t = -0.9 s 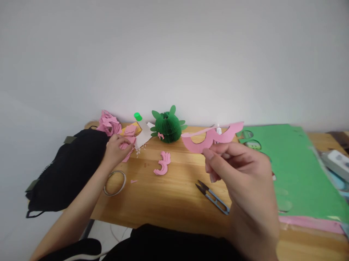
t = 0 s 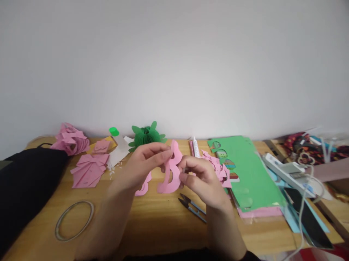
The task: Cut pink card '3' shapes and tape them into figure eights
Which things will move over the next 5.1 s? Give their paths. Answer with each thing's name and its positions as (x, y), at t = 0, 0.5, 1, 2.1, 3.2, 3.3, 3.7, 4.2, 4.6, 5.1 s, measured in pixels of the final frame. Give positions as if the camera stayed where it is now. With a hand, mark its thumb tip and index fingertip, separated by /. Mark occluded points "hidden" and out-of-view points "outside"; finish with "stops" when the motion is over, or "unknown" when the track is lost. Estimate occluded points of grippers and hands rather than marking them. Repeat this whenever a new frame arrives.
pink card '3' stack: (172, 167) (178, 176) (174, 171) (169, 159) (166, 152) (166, 152) (164, 155) (166, 155) (167, 155) (174, 153)
left hand: (173, 151)/(173, 160) (182, 169)/(174, 175) (177, 159)/(173, 168) (167, 150)/(167, 156) (177, 154)/(180, 148) (176, 157)/(181, 153) (174, 162)/(179, 156) (170, 158)/(173, 158) (166, 154)/(172, 155) (170, 153)/(172, 147)
right hand: (181, 176)/(182, 180) (188, 180)/(194, 184) (189, 169)/(188, 180) (176, 165)/(173, 172) (170, 168)/(169, 164) (168, 172)/(168, 167) (175, 173)/(172, 166) (181, 165)/(175, 163) (185, 160)/(178, 166) (182, 165)/(179, 162)

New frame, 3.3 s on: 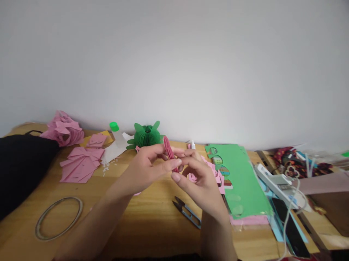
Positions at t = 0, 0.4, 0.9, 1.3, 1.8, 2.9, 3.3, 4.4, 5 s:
pink card '3' stack: (171, 154) (172, 157) (174, 157) (175, 157) (182, 156) (168, 164) (164, 196) stops
roll of white tape: (59, 218) (59, 218) (59, 218) (59, 218) (59, 218) (59, 218) (59, 218) (61, 218) (122, 235)
left hand: (182, 160)/(185, 156) (180, 164)/(186, 159) (177, 160)/(180, 161) (173, 156)/(178, 157) (176, 155)/(178, 150) (171, 150)/(165, 161) (156, 182)/(154, 180) (78, 218)/(80, 213) (110, 245)/(115, 219)
right hand: (171, 174)/(172, 169) (181, 176)/(178, 168) (188, 168)/(181, 165) (191, 164)/(184, 168) (189, 168)/(185, 165) (171, 171)/(172, 181) (162, 198)/(167, 210) (173, 208)/(173, 207) (178, 220)/(176, 210)

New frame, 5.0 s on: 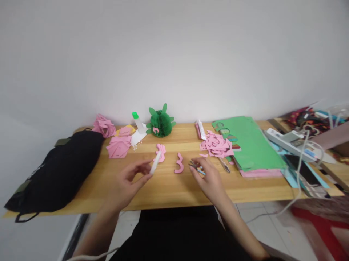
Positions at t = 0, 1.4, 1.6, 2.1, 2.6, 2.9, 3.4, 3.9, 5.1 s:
roll of white tape: (155, 162) (179, 136) (178, 136) (179, 137) (182, 139) (182, 145) (181, 146) (180, 145) (182, 147)
blue thread snips: (197, 168) (197, 168) (197, 168) (197, 168) (197, 168) (197, 168) (203, 171) (208, 167) (203, 158)
left hand: (149, 175)/(149, 165) (178, 159)/(183, 154) (178, 159)/(183, 151) (180, 161)/(182, 144) (184, 162)/(184, 151) (184, 164)/(183, 152) (184, 165)/(181, 152) (183, 163)/(180, 151) (188, 167)/(188, 151)
right hand: (193, 168)/(191, 163) (187, 151)/(188, 147) (186, 149)/(189, 148) (184, 151)/(183, 146) (185, 152)/(184, 147) (199, 162)/(198, 157) (214, 178)/(208, 173) (213, 171)/(210, 173) (200, 154)/(205, 166)

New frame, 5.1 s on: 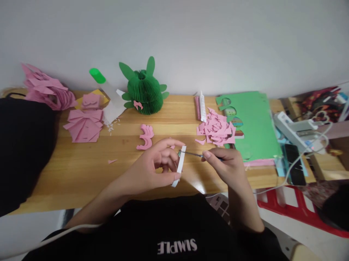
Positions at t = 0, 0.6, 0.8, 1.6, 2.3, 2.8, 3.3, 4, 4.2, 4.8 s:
roll of white tape: (179, 165) (179, 166) (179, 166) (179, 172) (117, 153) (79, 166) stops
blue thread snips: (203, 156) (202, 154) (201, 154) (204, 159) (206, 157) (195, 150) (189, 152) (191, 136) (190, 133) (187, 134)
left hand: (183, 176)/(185, 148) (182, 177)/(185, 150) (182, 176)/(185, 149) (181, 183)/(186, 154) (124, 165)/(119, 141) (119, 154)/(118, 147) (172, 162)/(175, 154) (173, 151)/(177, 144) (172, 148)/(178, 144) (172, 148)/(172, 152)
right hand: (201, 152)/(204, 166) (201, 152)/(204, 164) (201, 152)/(204, 164) (202, 154)/(204, 166) (207, 155)/(208, 164) (196, 152)/(194, 161) (174, 154)/(177, 158) (176, 145)/(180, 149) (176, 145)/(180, 149) (173, 147)/(177, 150)

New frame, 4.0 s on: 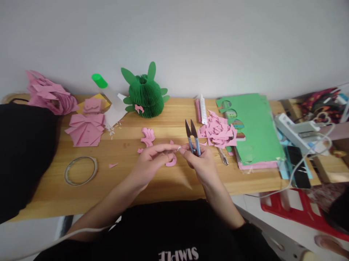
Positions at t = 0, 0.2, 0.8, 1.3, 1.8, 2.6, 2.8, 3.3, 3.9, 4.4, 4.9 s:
blue thread snips: (194, 140) (193, 138) (190, 140) (192, 144) (183, 151) (182, 152) (182, 152) (182, 155) (184, 165) (190, 171) (189, 175)
small white tape piece: (179, 148) (178, 147) (176, 151) (171, 140) (174, 136) (173, 138) (173, 138) (172, 141) (169, 153) (171, 144) (177, 153)
small white tape piece: hidden hidden hidden hidden hidden hidden hidden hidden (173, 150) (174, 160) (174, 166)
left hand: (174, 154)/(179, 148) (174, 152)/(179, 148) (173, 152)/(174, 156) (171, 142)/(170, 145) (173, 138)/(174, 142) (172, 140)/(172, 144) (171, 140)/(172, 145) (171, 143)/(171, 149) (172, 154)/(166, 158) (171, 157)/(172, 149) (172, 164)/(177, 156)
right hand: (177, 149)/(181, 152) (177, 149)/(181, 152) (175, 151)/(179, 154) (194, 144)/(183, 154) (186, 155)/(184, 167) (185, 155)/(187, 169) (185, 155)/(189, 170) (186, 157)/(191, 172) (186, 167)/(193, 182) (189, 177)/(200, 186) (188, 181)/(201, 190)

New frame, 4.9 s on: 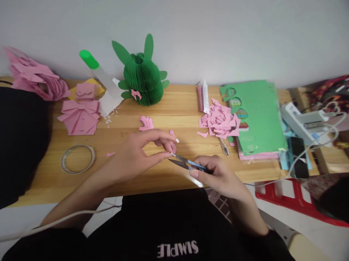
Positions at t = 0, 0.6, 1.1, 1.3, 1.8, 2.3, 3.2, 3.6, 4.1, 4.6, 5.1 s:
blue thread snips: (190, 165) (190, 164) (199, 146) (195, 148) (199, 149) stops
small white tape piece: (177, 141) (179, 142) (170, 136) (172, 137) (175, 141) (190, 148) (186, 148) (182, 145) (185, 139) stops
small white tape piece: (173, 154) (170, 155) hidden hidden hidden hidden hidden hidden (187, 153) stops
left hand: (172, 152)/(177, 144) (171, 152)/(180, 151) (164, 149)/(168, 139) (168, 150)/(170, 140) (173, 157)/(171, 145) (189, 163)/(186, 152) (186, 164)/(183, 152) (184, 162)/(181, 149) (186, 155)/(182, 142) (187, 158)/(184, 143) (187, 161)/(182, 144)
right hand: (188, 170)/(201, 179) (187, 169)/(201, 178) (196, 150)/(199, 151) (193, 149)/(197, 145) (302, 159)/(310, 155) (287, 156)/(303, 147) (287, 155)/(304, 146) (288, 155)/(303, 147) (291, 155)/(306, 149) (307, 152)/(311, 151) (305, 164)/(304, 162)

